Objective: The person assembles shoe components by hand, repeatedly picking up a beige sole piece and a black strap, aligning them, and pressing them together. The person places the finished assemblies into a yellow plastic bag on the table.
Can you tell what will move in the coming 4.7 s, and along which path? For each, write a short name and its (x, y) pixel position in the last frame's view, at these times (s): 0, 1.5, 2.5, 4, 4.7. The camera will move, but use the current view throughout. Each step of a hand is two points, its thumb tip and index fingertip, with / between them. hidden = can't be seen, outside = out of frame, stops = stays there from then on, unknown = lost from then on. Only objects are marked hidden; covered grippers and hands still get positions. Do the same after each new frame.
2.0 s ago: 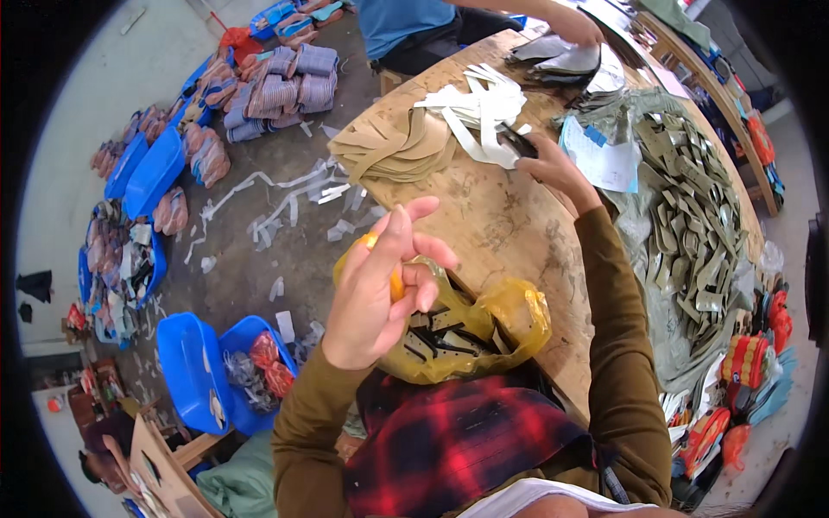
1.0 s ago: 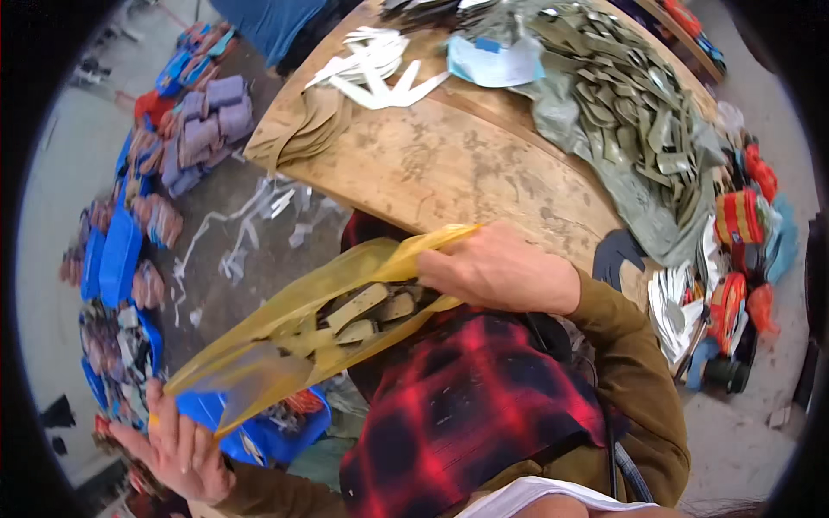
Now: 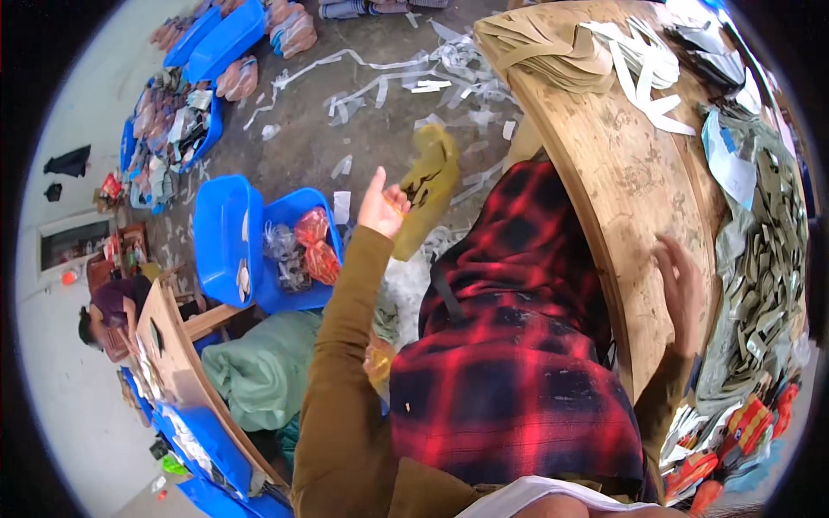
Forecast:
yellow plastic bag of parts: (427, 188) hidden (493, 209) stops
black V-shaped strap: hidden (685, 367) (688, 283) stops
beige sole piece: hidden hidden hidden (759, 355) (704, 312)
left hand: (376, 168)/(391, 186) (655, 321)/(658, 311) (687, 261)/(690, 269) (681, 258)/(688, 265) (684, 271)/(691, 280)
right hand: (661, 252)/(661, 237) (667, 366)/(672, 374) (760, 326)/(751, 330) (754, 354)/(756, 360) (691, 313)/(706, 299)

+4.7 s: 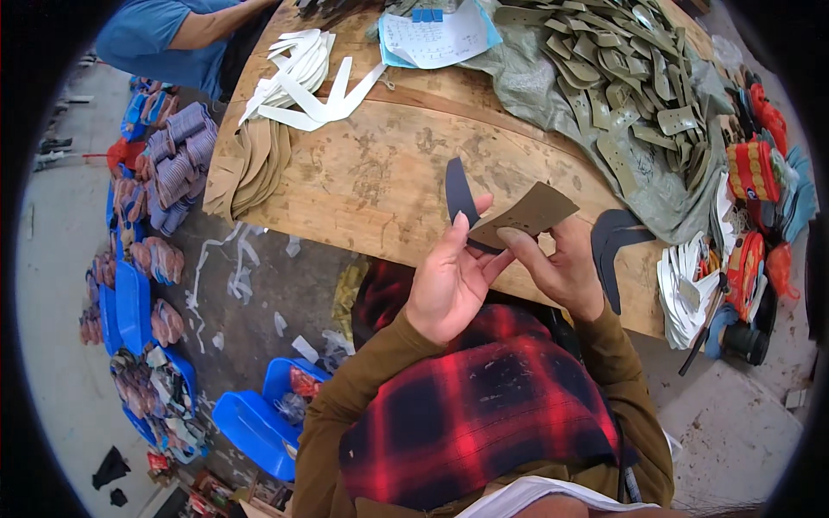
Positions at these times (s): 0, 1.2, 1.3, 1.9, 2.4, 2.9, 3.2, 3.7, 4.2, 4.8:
black V-shaped strap: (469, 227) (487, 235) (488, 235) (510, 238) (501, 233) (494, 239) (492, 240) (472, 242) (469, 251) (479, 244)
beige sole piece: (525, 216) (515, 276) (514, 273) (505, 268) (478, 256) (478, 262) (477, 259) (493, 258) (490, 260) (501, 244)
left hand: (457, 215)/(489, 197) (471, 225)/(472, 228) (471, 233)/(468, 233) (472, 265)/(489, 243) (448, 254)/(457, 238) (447, 258)/(458, 240) (453, 260)/(463, 241) (463, 234)/(480, 240) (490, 228)/(480, 238) (463, 238)/(476, 265)
right hand: (509, 235)/(510, 204) (522, 275)/(522, 261) (522, 275)/(522, 260) (510, 276)/(514, 254) (495, 271)/(499, 251) (491, 276)/(494, 258) (489, 275)/(493, 255) (488, 281)/(480, 238) (485, 283)/(479, 243) (497, 259)/(490, 240)

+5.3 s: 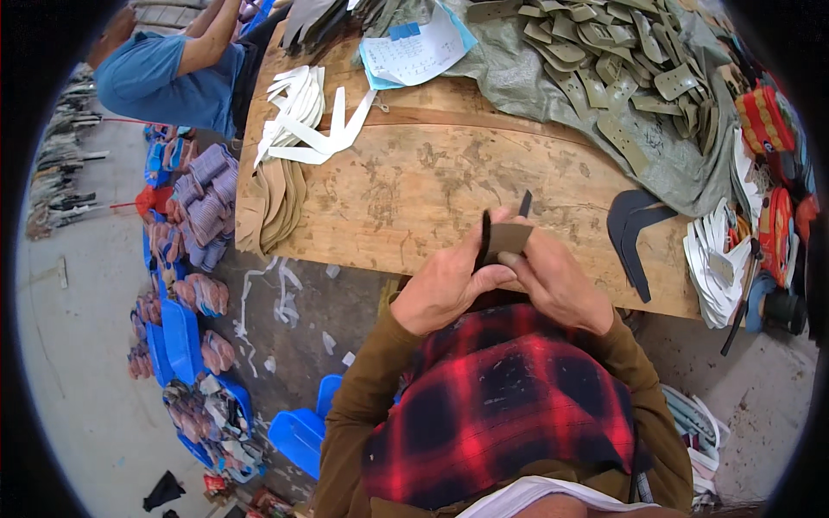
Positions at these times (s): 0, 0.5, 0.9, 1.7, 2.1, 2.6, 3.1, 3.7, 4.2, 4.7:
black V-shaped strap: (484, 246) (491, 221) (481, 226) (478, 225) (470, 239) (481, 242) (526, 260) (539, 283) (514, 261) (508, 229)
beige sole piece: (506, 246) (478, 273) (476, 263) (472, 232) (485, 250) (493, 264) (525, 262) (539, 300) (517, 280) (515, 247)
left hand: (501, 260)/(503, 224) (477, 266)/(475, 252) (478, 261)/(468, 254) (467, 242)/(465, 227) (495, 256)/(499, 234) (476, 211)/(480, 229) (486, 235)/(466, 193) (510, 303)/(508, 300) (495, 285)/(488, 290) (495, 255)/(496, 269)
right hand: (510, 257)/(496, 233) (498, 238)/(482, 228) (504, 235)/(494, 230) (552, 213)/(526, 205) (507, 239)/(496, 241) (499, 217)/(505, 232) (521, 264)/(548, 265) (526, 269)/(521, 266) (523, 247)/(522, 254) (535, 203)/(528, 223)

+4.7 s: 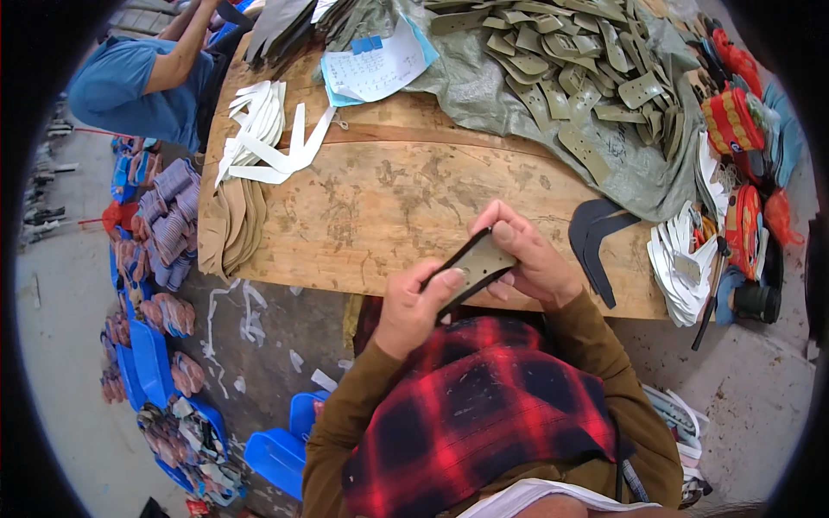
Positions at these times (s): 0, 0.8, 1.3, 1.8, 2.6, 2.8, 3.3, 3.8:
black V-shaped strap: (466, 253) (467, 255) (471, 266) (460, 249) (396, 184) (419, 196) stops
beige sole piece: (474, 268) (474, 269) (480, 278) (466, 260) (387, 184) (406, 199) stops
black V-shaped strap: (587, 227) (587, 227) (587, 227) (587, 227) (587, 227) (591, 234) (468, 234) (412, 232)
beige sole piece: (584, 152) (584, 152) (584, 152) (584, 152) (584, 152) (584, 152) (587, 156) (564, 191)
left hand: (456, 273)/(458, 286) (437, 255)/(480, 289) (469, 281)/(489, 301) (460, 270)/(476, 293) (384, 207)/(354, 187) (423, 232)/(405, 203) (467, 224)/(480, 221) (397, 227)/(415, 214)
right hand: (495, 220)/(488, 240) (489, 229)/(464, 214) (475, 235)/(473, 243) (471, 259)/(463, 212) (592, 256)/(602, 252) (602, 259)/(609, 255) (599, 172)/(614, 168) (571, 195)/(577, 186)

